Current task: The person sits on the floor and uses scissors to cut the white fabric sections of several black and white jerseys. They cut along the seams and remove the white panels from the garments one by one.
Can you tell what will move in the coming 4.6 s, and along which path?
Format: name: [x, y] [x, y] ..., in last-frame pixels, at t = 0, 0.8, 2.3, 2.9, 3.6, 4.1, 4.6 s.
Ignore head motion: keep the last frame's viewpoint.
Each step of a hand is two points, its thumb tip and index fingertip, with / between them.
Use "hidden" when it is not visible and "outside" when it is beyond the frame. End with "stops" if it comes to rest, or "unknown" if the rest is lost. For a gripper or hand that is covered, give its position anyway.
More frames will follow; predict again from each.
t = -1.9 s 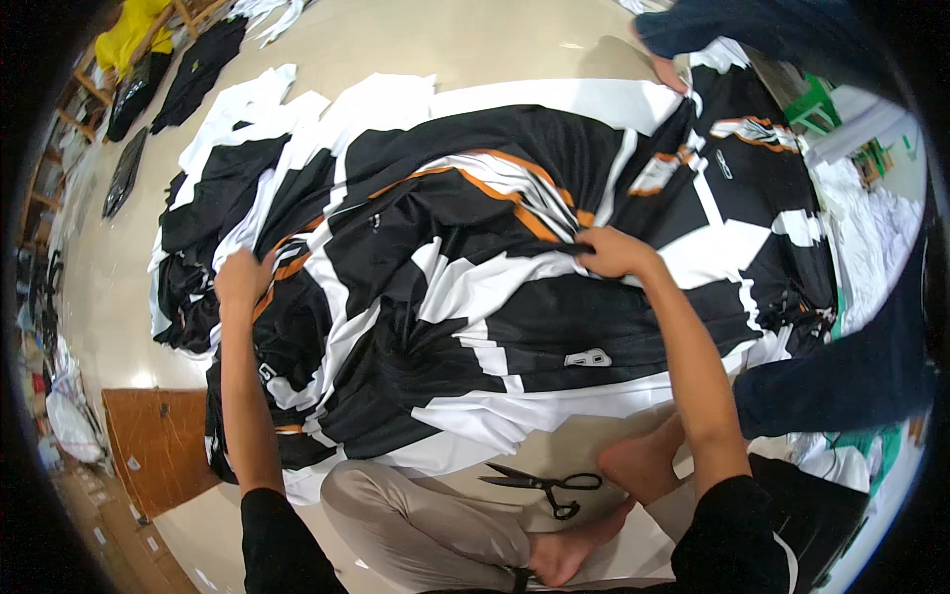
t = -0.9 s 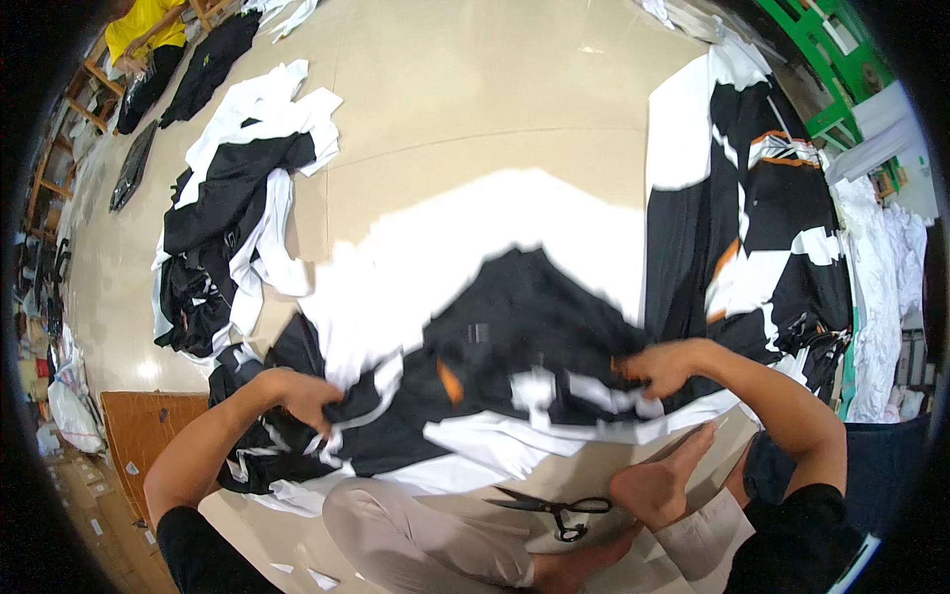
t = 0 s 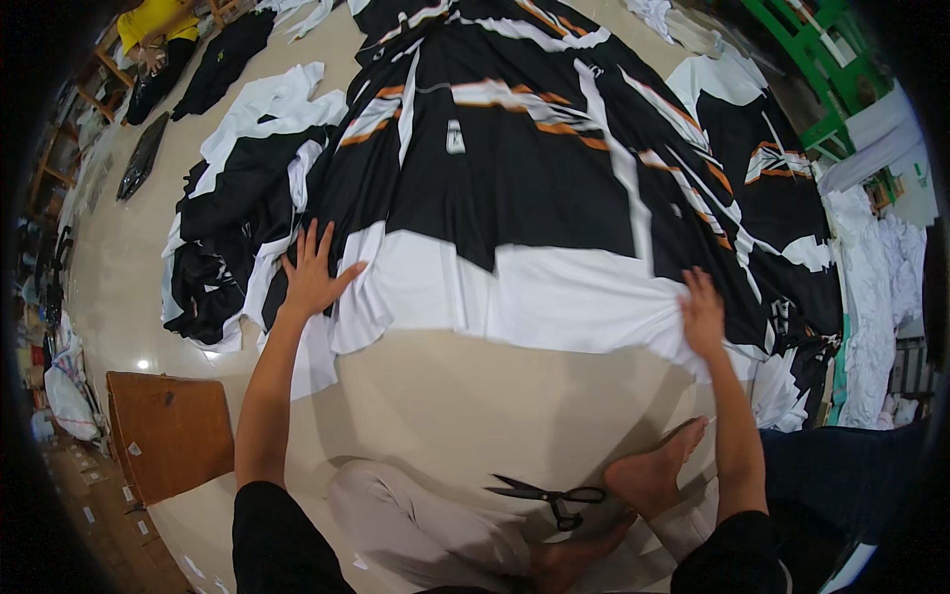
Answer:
black, white and orange printed jersey fabric sheet: [505, 186] [494, 194] [480, 196] [480, 196] [490, 217] stops
black-handled tailor scissors: [551, 496] [551, 496] [544, 493] [554, 481] [559, 518] [543, 487] [541, 471]
left hand: [360, 271]/[325, 227] [346, 391]/[299, 336] [354, 415]/[310, 352] [476, 411]/[459, 398] [521, 448]/[522, 436] [513, 445]/[520, 441] [509, 449]/[517, 442]
right hand: [683, 301]/[690, 274] [652, 376]/[667, 337] [556, 514]/[566, 486] [569, 503]/[574, 485] [577, 521]/[570, 526] [543, 493]/[550, 502] [537, 473]/[548, 485]

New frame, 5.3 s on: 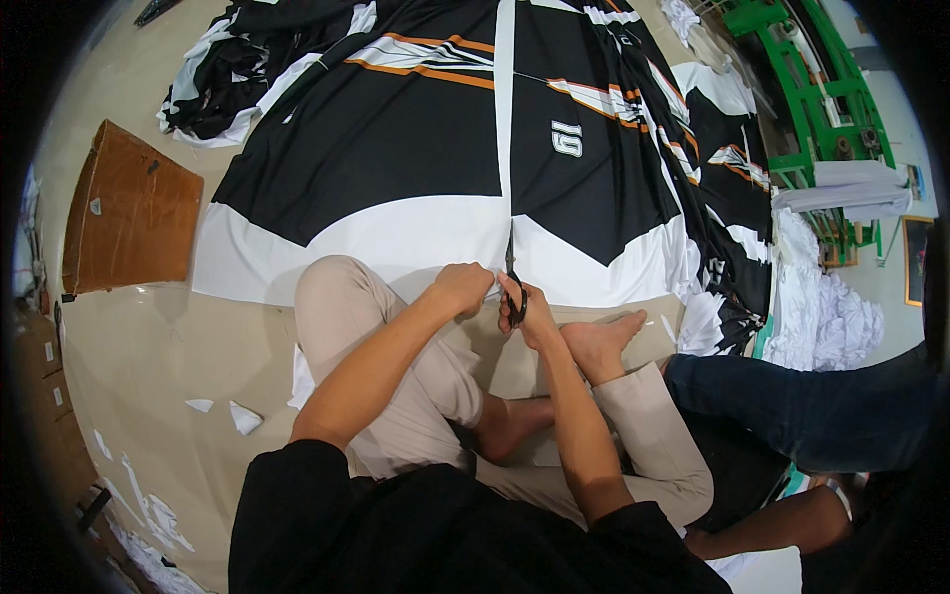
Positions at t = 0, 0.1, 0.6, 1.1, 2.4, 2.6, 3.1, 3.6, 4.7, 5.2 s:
black-handled tailor scissors: [512, 276] [513, 278] [511, 268] [507, 265] [515, 196] [513, 197] [514, 166] [516, 139] [520, 93] [519, 78]
right hand: [503, 276]/[507, 300] [504, 279]/[508, 303] [502, 274]/[505, 298] [496, 266]/[502, 294] [502, 195]/[509, 223] [499, 193]/[507, 221] [505, 161]/[510, 192] [507, 135]/[513, 166] [513, 90]/[515, 120] [510, 78]/[516, 103]

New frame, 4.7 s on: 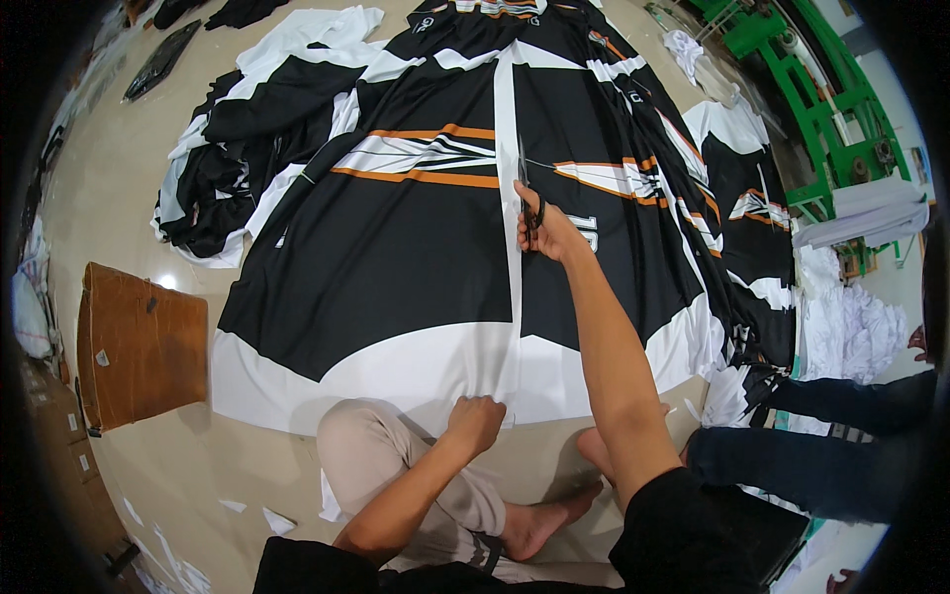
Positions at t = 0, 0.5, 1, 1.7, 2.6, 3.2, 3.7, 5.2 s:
black, white and orange printed jersey fabric sheet: [493, 200] [491, 199] [489, 200] [489, 202] [485, 193] [545, 199] [532, 214] [522, 264]
black-handled tailor scissors: [525, 187] [524, 168] [524, 153] [529, 146] [551, 202] [631, 349] [598, 243] [595, 367]
left hand: [488, 420]/[492, 419] [489, 424]/[492, 421] [489, 425]/[488, 425] [488, 427]/[488, 429] [484, 369]/[472, 341] [505, 384]/[490, 357] [357, 298]/[309, 244] [305, 404]/[286, 390]
right hand: [517, 186]/[523, 218] [513, 171]/[523, 198] [513, 149]/[522, 178] [510, 133]/[518, 160] [535, 218]/[561, 220] [616, 380]/[645, 366] [588, 270]/[614, 255] [577, 379]/[606, 370]

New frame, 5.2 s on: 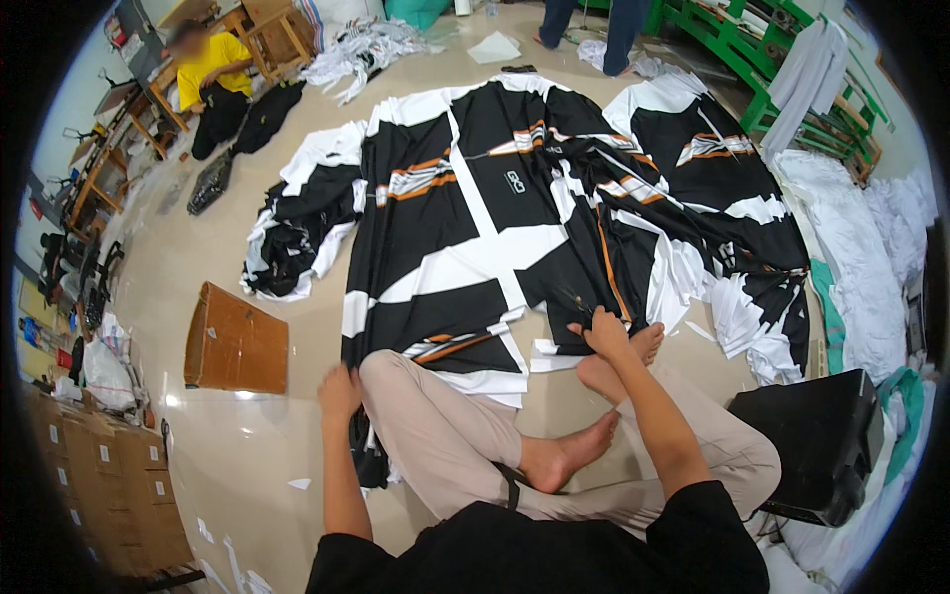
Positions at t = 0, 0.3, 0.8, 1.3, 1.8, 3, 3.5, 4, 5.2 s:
black, white and orange printed jersey fabric sheet: [487, 245] [480, 255] [490, 258] [488, 259] stops
black-handled tailor scissors: [585, 316] [561, 333] [543, 339] [546, 342] [544, 327] [530, 290] [522, 275] [516, 259] [498, 215]
left hand: [360, 374]/[348, 370] [499, 347]/[494, 328] [526, 361]/[519, 342] [527, 357]/[522, 342] [529, 360]/[523, 344] [530, 361]/[523, 348] [530, 364]/[523, 354] stops
right hand: [570, 328]/[599, 318] [557, 350]/[575, 362] [539, 348]/[547, 368] [536, 345]/[549, 361] [532, 328]/[546, 345] [519, 289]/[536, 308] [513, 274]/[531, 294] [507, 257]/[524, 278] [492, 218]/[508, 237]

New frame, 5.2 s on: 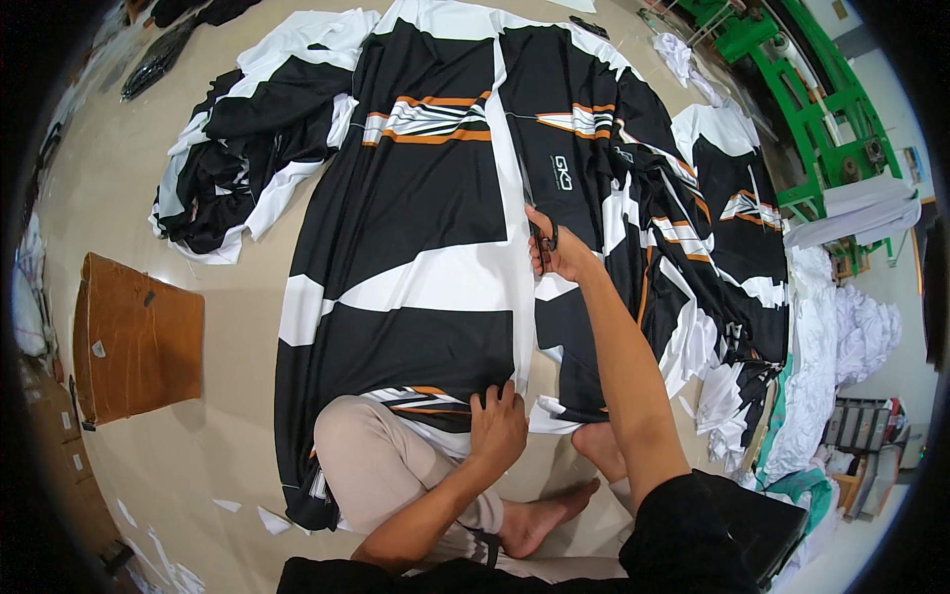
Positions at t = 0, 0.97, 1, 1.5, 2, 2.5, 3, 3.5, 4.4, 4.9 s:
black, white and orange printed jersey fabric sheet: [493, 267] [491, 264] [490, 264] [489, 264] [493, 263] [491, 252] [507, 249] [484, 260] [488, 303] [480, 299]
black-handled tailor scissors: [534, 211] [528, 190] [529, 187] [529, 179] [530, 171] [591, 318] [591, 256] [581, 265] [570, 389] [557, 381]
left hand: [525, 421]/[516, 400] [525, 424]/[515, 400] [525, 424]/[515, 400] [525, 424]/[516, 401] [526, 423]/[516, 402] [495, 421]/[474, 390] [425, 172]/[409, 145] [333, 339]/[293, 312] [515, 406]/[512, 364] [524, 426]/[506, 406]
right hand: [527, 213]/[535, 243] [516, 189]/[528, 218] [517, 186]/[528, 215] [513, 178]/[526, 206] [510, 172]/[525, 196] [581, 345]/[613, 319] [580, 286]/[610, 260] [583, 294]/[611, 259] [567, 397]/[579, 410] [558, 395]/[564, 412]

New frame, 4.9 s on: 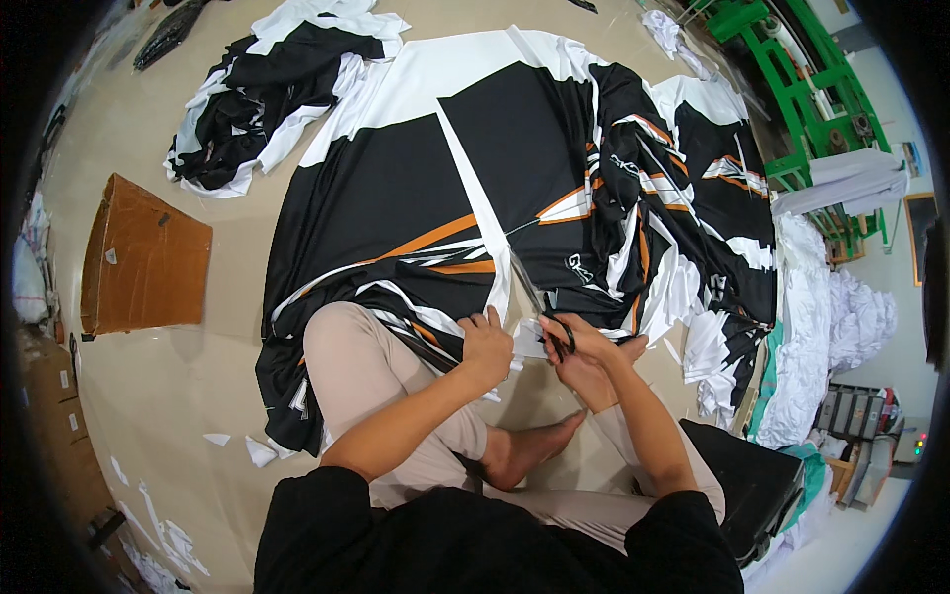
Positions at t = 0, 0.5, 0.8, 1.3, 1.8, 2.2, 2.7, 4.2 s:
black-handled tailor scissors: [540, 307] [527, 277] [528, 280] [519, 249] [515, 241] [510, 229] [498, 201] [482, 166]
right hand: [541, 319]/[547, 340] [524, 284]/[532, 304] [523, 292]/[534, 305] [515, 254]/[526, 278] [513, 246]/[524, 270] [505, 233]/[520, 257] [496, 208]/[510, 234] [474, 169]/[492, 194]

